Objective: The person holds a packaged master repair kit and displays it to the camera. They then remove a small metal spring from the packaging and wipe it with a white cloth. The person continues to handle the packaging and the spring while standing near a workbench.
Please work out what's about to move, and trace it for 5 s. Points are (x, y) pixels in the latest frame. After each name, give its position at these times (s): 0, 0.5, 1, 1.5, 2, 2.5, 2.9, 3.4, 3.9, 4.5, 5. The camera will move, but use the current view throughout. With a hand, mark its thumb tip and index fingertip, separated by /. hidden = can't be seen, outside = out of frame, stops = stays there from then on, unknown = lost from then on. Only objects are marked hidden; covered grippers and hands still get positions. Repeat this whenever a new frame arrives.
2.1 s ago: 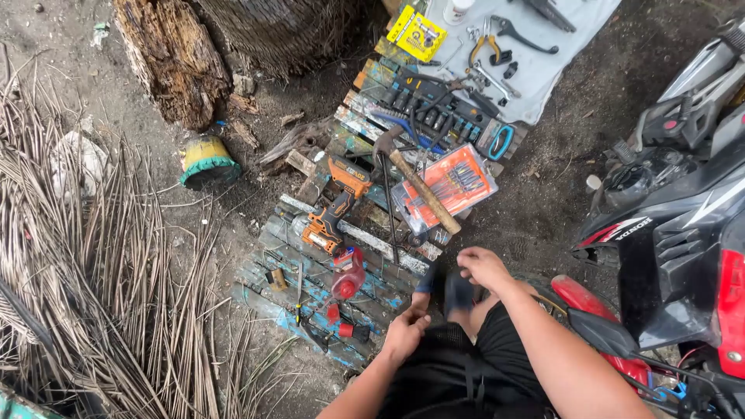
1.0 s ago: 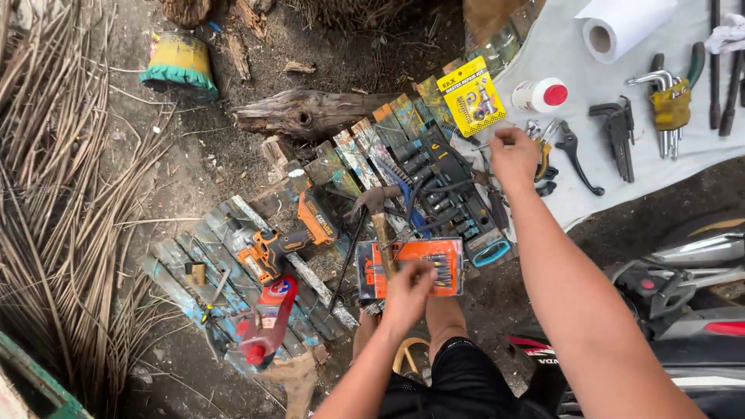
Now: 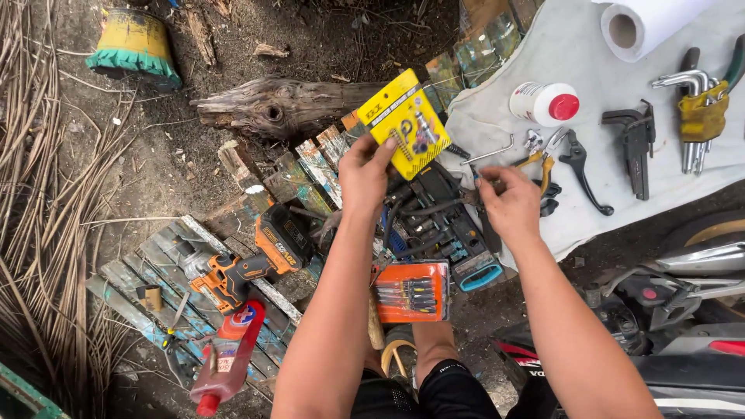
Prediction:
yellow master repair kit package: (404, 123) (376, 195) (340, 315) outside outside outside outside outside outside outside outside
black piston with coil spring: (456, 150) (456, 147) (442, 221) outside outside outside outside outside outside outside outside
left hand: (397, 139)/(392, 134) (359, 208)/(358, 200) (319, 321)/(326, 295) outside outside outside outside outside outside outside outside
right hand: (480, 181)/(484, 173) (468, 155)/(474, 147) (457, 217)/(456, 212) outside outside outside outside outside outside outside outside

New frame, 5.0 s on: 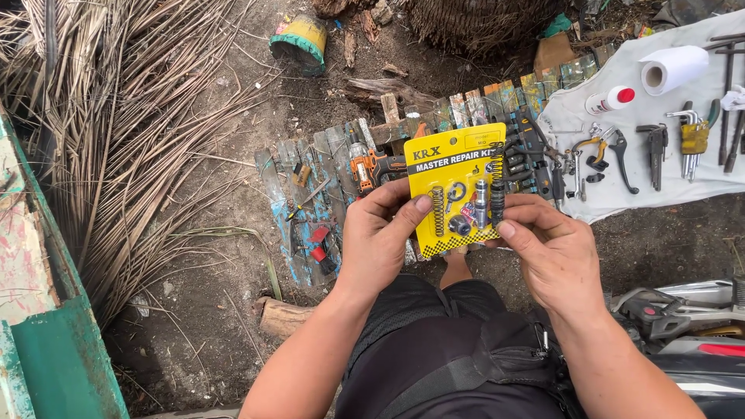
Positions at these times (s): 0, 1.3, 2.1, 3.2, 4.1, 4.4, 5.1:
left hand: (434, 199)/(431, 184) (436, 207)/(433, 188) (439, 198)/(436, 180) (448, 191)/(444, 177) (443, 188)/(441, 175) (442, 190)/(440, 177) (443, 179)/(442, 172)
right hand: (505, 223)/(505, 219) (512, 226)/(514, 220) (510, 223)/(512, 216) (515, 221)/(515, 214) (507, 215)/(512, 209) (501, 222)/(510, 217) (509, 227)/(530, 215)

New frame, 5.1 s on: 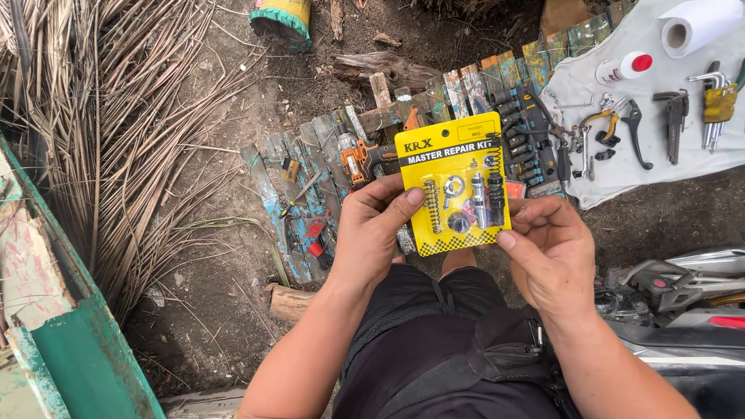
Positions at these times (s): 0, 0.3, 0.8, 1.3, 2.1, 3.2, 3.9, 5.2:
yellow master repair kit package: (453, 184) (457, 184) (461, 179) (458, 176) (460, 179) (460, 179) (468, 178) (501, 261)
black piston with coil spring: (495, 180) (500, 180) (504, 176) (500, 172) (505, 175) (504, 174) (514, 173) (533, 267)
left hand: (426, 190)/(427, 177) (433, 191)/(432, 177) (437, 186)/(435, 174) (435, 184)/(434, 171) (438, 189)/(435, 176) (439, 189)/(435, 175) (452, 186)/(448, 171) (481, 270)/(480, 248)
right hand: (503, 234)/(526, 220) (513, 229)/(531, 219) (517, 224)/(534, 215) (508, 224)/(531, 210) (511, 223)/(532, 210) (513, 219)/(531, 208) (519, 223)/(538, 208) (517, 308)/(541, 299)

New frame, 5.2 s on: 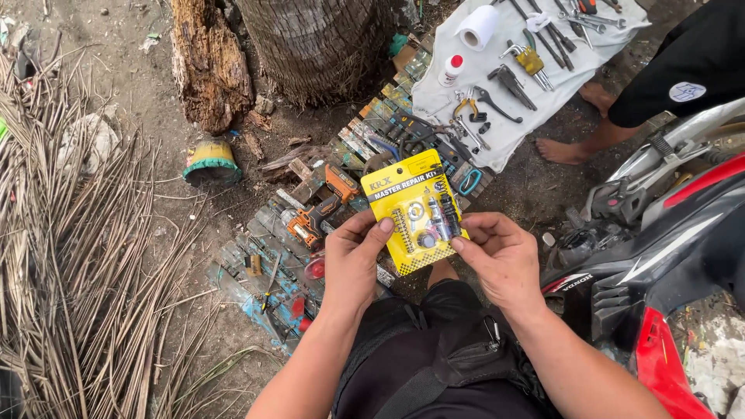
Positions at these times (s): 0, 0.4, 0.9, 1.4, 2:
yellow master repair kit package: (416, 211) (420, 218) (434, 210) (470, 165) (464, 155)
black piston with coil spring: (446, 205) (451, 212) (464, 203) (497, 160) (491, 148)
left hand: (396, 218)/(394, 208) (401, 225)/(398, 214) (416, 218)/(412, 209) (456, 168)/(450, 164) (447, 158)/(440, 153)
right hand: (456, 243)/(468, 225) (460, 250)/(472, 234) (478, 240)/(487, 224) (511, 197)/(521, 180) (507, 184)/(515, 165)

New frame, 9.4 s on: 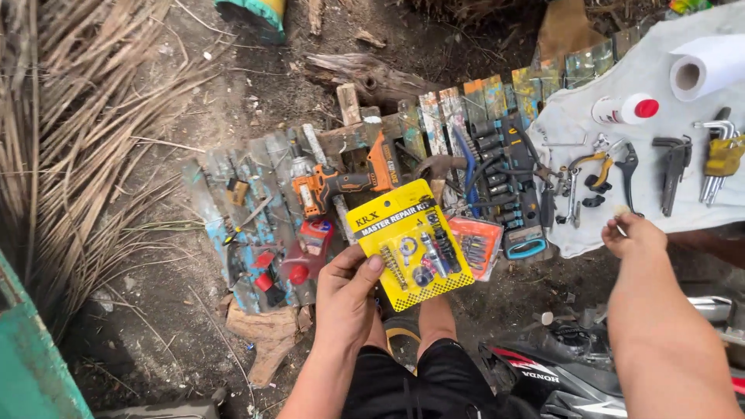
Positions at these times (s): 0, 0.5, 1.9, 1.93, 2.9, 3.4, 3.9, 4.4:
yellow master repair kit package: (410, 244) (435, 201) (114, 385) (108, 390) (102, 390) (79, 404) (105, 400) (107, 407)
black piston with coil spring: (441, 239) (468, 192) (143, 367) (139, 369) (141, 350) (113, 377) (157, 363) (166, 366)
small round metal disc: (620, 212) (605, 209) hidden hidden hidden hidden hidden hidden
left hand: (380, 261)/(380, 242) (403, 216)/(405, 201) outside/(103, 374) outside/(98, 381) outside/(79, 394) outside/(66, 399) outside/(77, 403) outside/(71, 417)
right hand: (622, 218)/(621, 211) (606, 218)/(618, 223) outside/(188, 414) outside/(184, 416) (183, 404)/(191, 386) outside outside/(203, 407) outside/(209, 411)

